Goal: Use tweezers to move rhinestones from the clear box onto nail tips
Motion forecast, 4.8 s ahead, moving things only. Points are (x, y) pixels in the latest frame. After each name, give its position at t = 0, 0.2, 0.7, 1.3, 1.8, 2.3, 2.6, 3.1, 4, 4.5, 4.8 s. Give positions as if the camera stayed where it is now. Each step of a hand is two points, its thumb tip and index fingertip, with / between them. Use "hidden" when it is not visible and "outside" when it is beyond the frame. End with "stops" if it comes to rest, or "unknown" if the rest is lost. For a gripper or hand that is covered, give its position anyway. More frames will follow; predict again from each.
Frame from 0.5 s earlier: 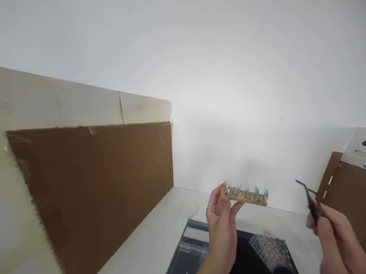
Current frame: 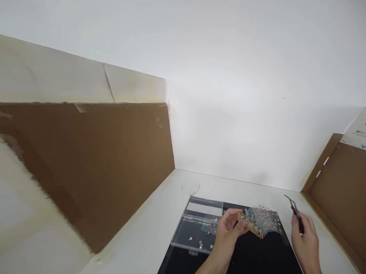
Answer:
wooden stand with nail tips: (252, 225) (265, 245) (266, 249) (266, 257) stops
curved black tweezers: (296, 211) (296, 213) (286, 210) (282, 210) (282, 210) (282, 210) (283, 211) (281, 211) (277, 211) stops
clear plastic rhinestone box: (198, 225) (198, 225) (198, 225) (198, 225) (198, 225) (198, 225) (206, 233) stops
left hand: (244, 219)/(241, 214) (261, 244)/(254, 233) (268, 256)/(253, 241) (261, 273)/(254, 245) (247, 238)/(236, 211) (207, 208)/(214, 198) (196, 198)/(200, 190) (204, 220)/(204, 203) (210, 232)/(219, 222) (202, 229)/(214, 234) (204, 234)/(214, 237)
right hand: (291, 215)/(290, 214) (293, 215)/(290, 212) (287, 217)/(283, 209) (285, 217)/(281, 210) (284, 217)/(281, 210) (283, 216)/(282, 207) (284, 216)/(283, 209) (283, 217)/(281, 210) (278, 216)/(277, 210) stops

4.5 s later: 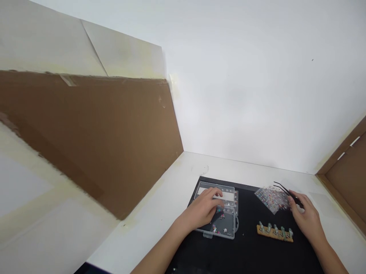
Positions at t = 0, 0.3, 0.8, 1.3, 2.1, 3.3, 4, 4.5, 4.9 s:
curved black tweezers: (289, 193) (287, 193) (287, 194) (286, 194) (285, 193) (283, 195) stops
left hand: (212, 205)/(223, 209) (214, 209)/(224, 213) (229, 224)/(233, 215) (224, 213)/(228, 214) (229, 223)/(223, 217) (217, 206)/(232, 208) (225, 211)/(233, 200) (225, 214)/(235, 190) (227, 209)/(234, 192)
right hand: (289, 198)/(287, 192) (288, 198)/(286, 192) (287, 197)/(285, 192) (287, 198)/(284, 192) (285, 198)/(283, 193) (283, 198)/(281, 193) (282, 199)/(279, 193) stops

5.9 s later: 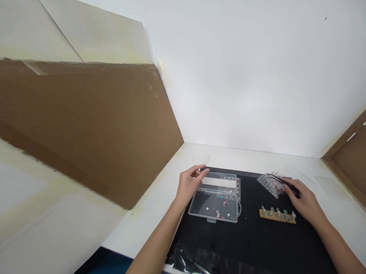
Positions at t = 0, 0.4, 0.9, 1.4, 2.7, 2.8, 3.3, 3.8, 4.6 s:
curved black tweezers: (283, 182) (283, 182) (282, 182) (262, 210) (251, 212) (248, 209) (253, 212) (250, 216) (251, 214)
left hand: (209, 168)/(207, 166) (208, 170)/(210, 165) (226, 189)/(231, 184) (216, 178)/(219, 172) (206, 167)/(207, 172) stops
right hand: (284, 185)/(280, 180) (283, 185)/(279, 179) (285, 187)/(280, 181) (276, 207)/(261, 205) (268, 213)/(252, 204) (262, 211)/(246, 201) (264, 212)/(250, 205) (261, 215)/(246, 208) (260, 213)/(248, 209)

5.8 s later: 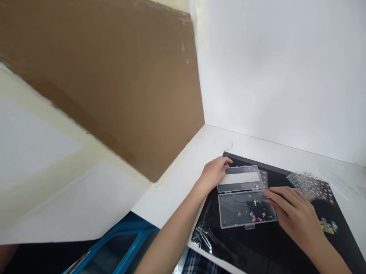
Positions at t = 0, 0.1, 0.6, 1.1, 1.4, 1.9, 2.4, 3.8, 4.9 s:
curved black tweezers: (266, 196) (264, 196) (257, 198) (253, 196) (253, 196) (252, 196) (252, 195) (252, 203) (255, 199)
left hand: (225, 165)/(233, 164) (227, 164)/(233, 163) (235, 151)/(238, 156) (233, 149)/(239, 157) (232, 148)/(240, 157) (233, 148)/(240, 157) (233, 149)/(240, 158) (235, 153)/(240, 159) (236, 154)/(241, 159)
right hand: (272, 197)/(264, 193) (272, 197)/(260, 193) (273, 199)/(259, 195) (267, 199)/(254, 194) (267, 199)/(254, 194) (267, 199)/(253, 194) (267, 199)/(253, 194) (267, 206)/(252, 201) (274, 204)/(258, 198)

